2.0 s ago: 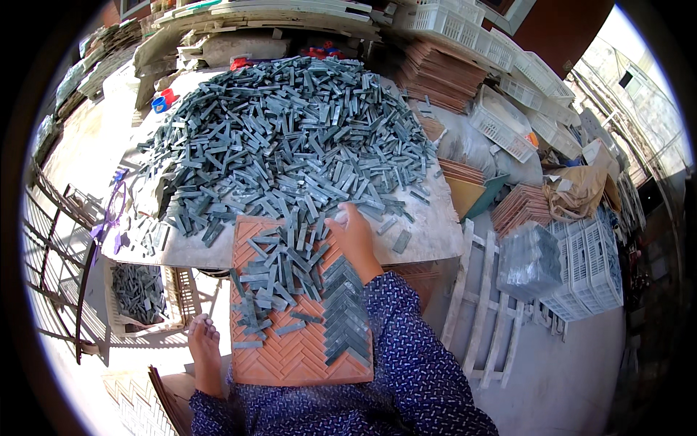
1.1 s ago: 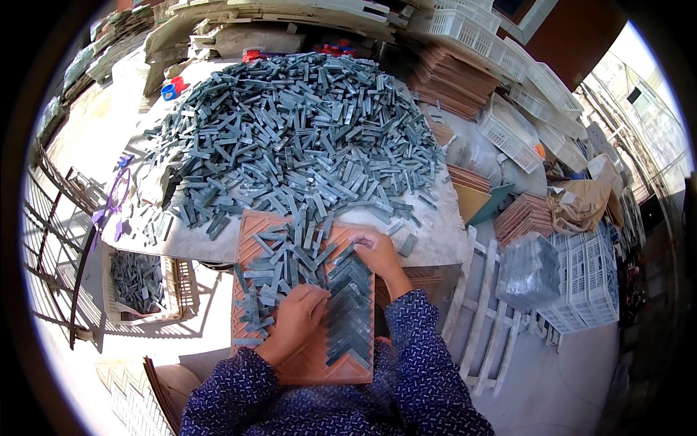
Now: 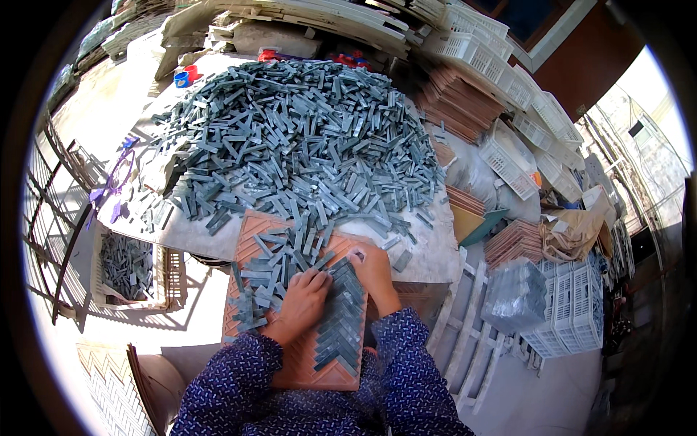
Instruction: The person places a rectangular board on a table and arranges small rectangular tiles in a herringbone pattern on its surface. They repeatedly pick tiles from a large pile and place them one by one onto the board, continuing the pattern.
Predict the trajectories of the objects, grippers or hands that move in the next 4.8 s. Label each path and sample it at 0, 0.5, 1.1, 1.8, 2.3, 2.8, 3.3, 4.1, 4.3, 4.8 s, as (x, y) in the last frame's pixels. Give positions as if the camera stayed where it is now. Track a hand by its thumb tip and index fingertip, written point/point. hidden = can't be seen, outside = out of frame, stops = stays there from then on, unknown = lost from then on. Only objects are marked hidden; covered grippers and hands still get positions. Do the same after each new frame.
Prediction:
grey-green rectangular tile: (327, 234) (327, 234) (327, 234) (327, 234) (327, 234) (324, 242) (337, 248) (345, 254) (355, 261) hidden
right hand: (349, 257)/(353, 254) (347, 260)/(351, 257) (342, 261)/(340, 250) (362, 273)/(365, 266) (354, 253)/(350, 247) (334, 251)/(331, 238) (348, 251)/(344, 244) (343, 250)/(344, 246) (352, 243)/(354, 240) (335, 241)/(344, 233)

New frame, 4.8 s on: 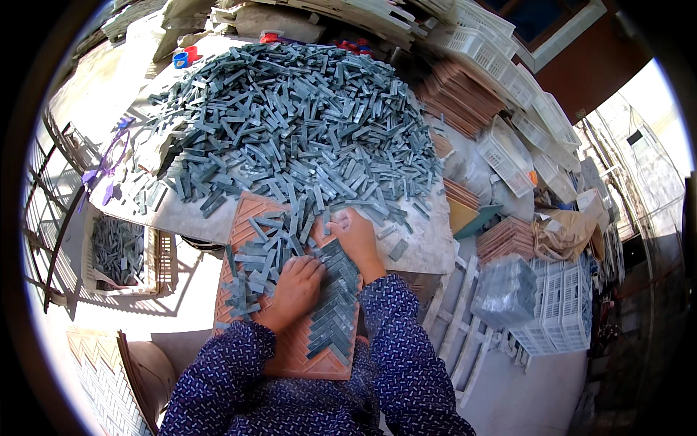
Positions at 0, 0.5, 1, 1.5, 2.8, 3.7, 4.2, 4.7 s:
grey-green rectangular tile: (327, 222) (354, 288) (294, 343) (298, 352) stops
light grey rectangular tile: hidden hidden (280, 316) (280, 316) (272, 344) stops
dark green rectangular tile: hidden hidden (298, 307) (298, 307) (302, 325) (300, 341) hidden hidden
left hand: (317, 279)/(323, 267) (310, 275)/(319, 258) (228, 329)/(234, 322) (244, 335)/(249, 327) (263, 355)/(262, 343) (266, 358)/(267, 343) stops
right hand: (331, 227)/(340, 220) (348, 284)/(350, 266) (301, 351)/(295, 329) (306, 354)/(293, 337) (300, 335)/(296, 315) (302, 339)/(292, 324) (285, 339)/(283, 334) (283, 335)/(279, 327)

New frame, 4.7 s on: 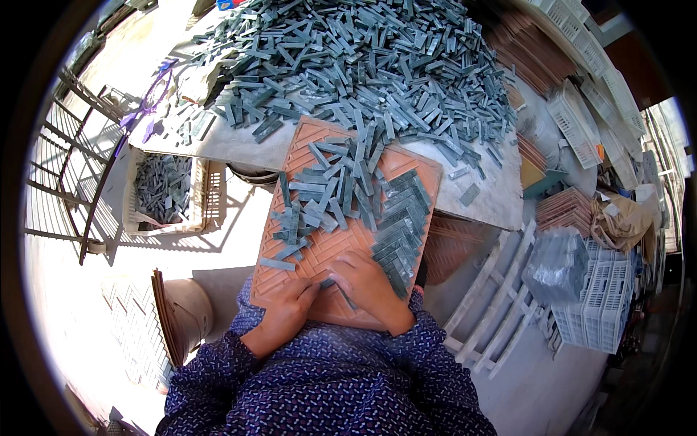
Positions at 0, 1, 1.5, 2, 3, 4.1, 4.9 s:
left hand: (309, 301)/(317, 285) (308, 289)/(312, 274) (307, 286)/(311, 278) (295, 243)/(289, 230) (310, 271)/(310, 259) (319, 273)/(323, 262) (319, 274)/(324, 265)
right hand: (334, 276)/(331, 266) (338, 258)/(341, 257) (334, 261)/(334, 255) (314, 240)/(311, 230) (345, 260)/(342, 239) (354, 280)/(361, 270) (351, 270)/(356, 262)

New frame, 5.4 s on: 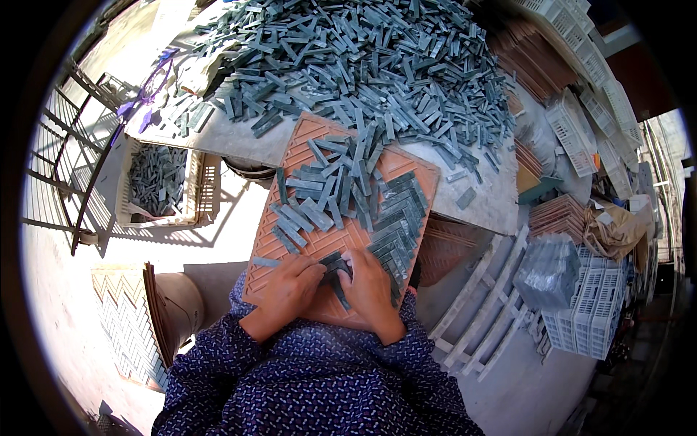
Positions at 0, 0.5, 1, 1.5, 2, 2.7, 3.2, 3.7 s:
grey-green rectangular tile: hidden hidden (335, 205) (349, 270) (348, 267) (347, 273) (333, 280) (343, 293)
left hand: (318, 277)/(322, 270) (325, 286)/(327, 285) (139, 211)/(143, 201) (277, 258)/(284, 251) (305, 277)/(309, 269) (307, 279)/(312, 271) (324, 286)/(331, 276) (326, 285)/(339, 279)
right hand: (342, 270)/(347, 253) (349, 267)/(348, 258) (334, 208)/(337, 190) (353, 260)/(344, 252) (349, 273)/(344, 256) (342, 280)/(349, 264) (340, 286)/(343, 277) (359, 296)/(358, 284)

